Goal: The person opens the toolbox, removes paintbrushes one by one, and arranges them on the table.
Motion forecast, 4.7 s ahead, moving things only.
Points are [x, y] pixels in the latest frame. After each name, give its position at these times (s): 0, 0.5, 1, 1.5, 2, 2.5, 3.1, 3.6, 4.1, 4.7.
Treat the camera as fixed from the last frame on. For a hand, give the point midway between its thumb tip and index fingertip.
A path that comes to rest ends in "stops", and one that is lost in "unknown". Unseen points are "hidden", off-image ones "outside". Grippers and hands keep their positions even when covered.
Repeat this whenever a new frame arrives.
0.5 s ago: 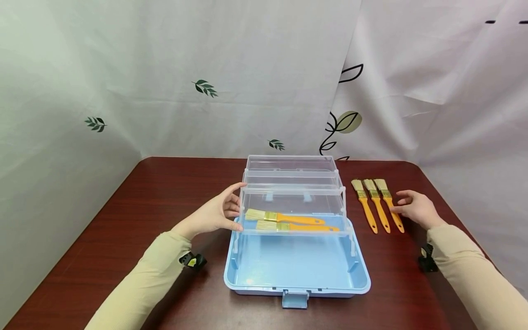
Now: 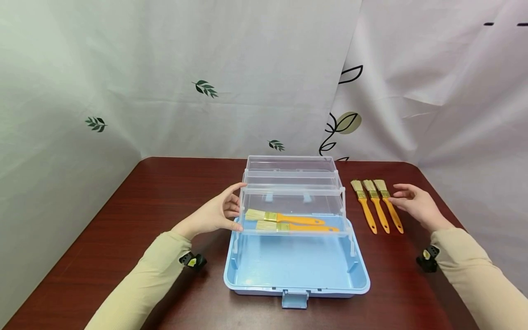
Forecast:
right hand: [391, 193] [377, 190] [364, 191] [344, 189] [318, 187] [295, 200] [286, 211] [286, 215] stops

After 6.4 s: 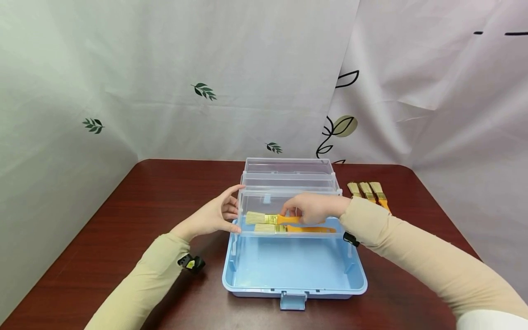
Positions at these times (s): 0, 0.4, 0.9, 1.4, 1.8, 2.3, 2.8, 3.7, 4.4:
orange-handled paintbrush: [285, 219] [284, 218] [282, 216] [282, 213] [285, 209] [287, 209] [294, 208] [316, 208] [331, 199]
right hand: [288, 221] [289, 220] [287, 221] [285, 220] [287, 218] [288, 218] [292, 215] [313, 214] [331, 206]

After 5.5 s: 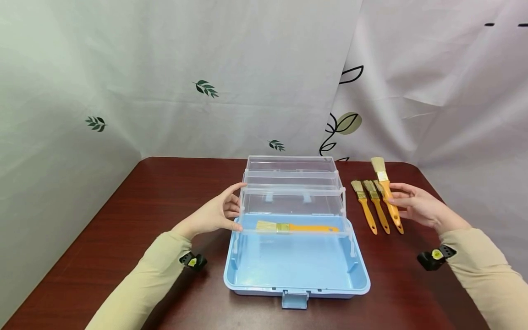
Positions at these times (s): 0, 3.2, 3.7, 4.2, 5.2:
orange-handled paintbrush: [388, 192] [403, 206] stops
right hand: [390, 193] [409, 207] [400, 189] [367, 178] [304, 197]

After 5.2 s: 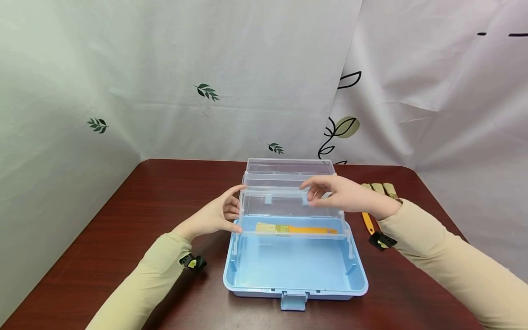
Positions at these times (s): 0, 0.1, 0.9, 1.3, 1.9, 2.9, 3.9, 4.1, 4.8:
orange-handled paintbrush: [296, 229] [296, 229] [296, 229] [296, 229] [296, 229] [300, 226] [299, 223] [300, 220] [300, 212]
right hand: [303, 199] [298, 203] [291, 223] [291, 226] [290, 228] [293, 231] [290, 226] [290, 223] [290, 211]

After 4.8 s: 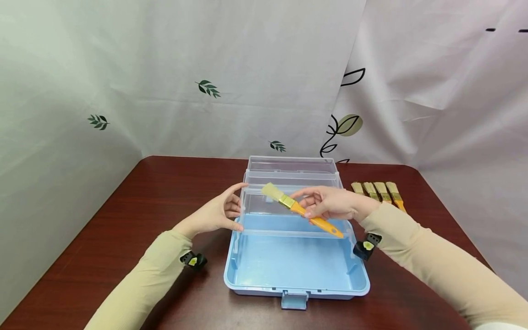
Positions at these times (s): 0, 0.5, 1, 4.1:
orange-handled paintbrush: [302, 211] [309, 213] [325, 214] hidden
right hand: [292, 210] [299, 211] [317, 211] unknown

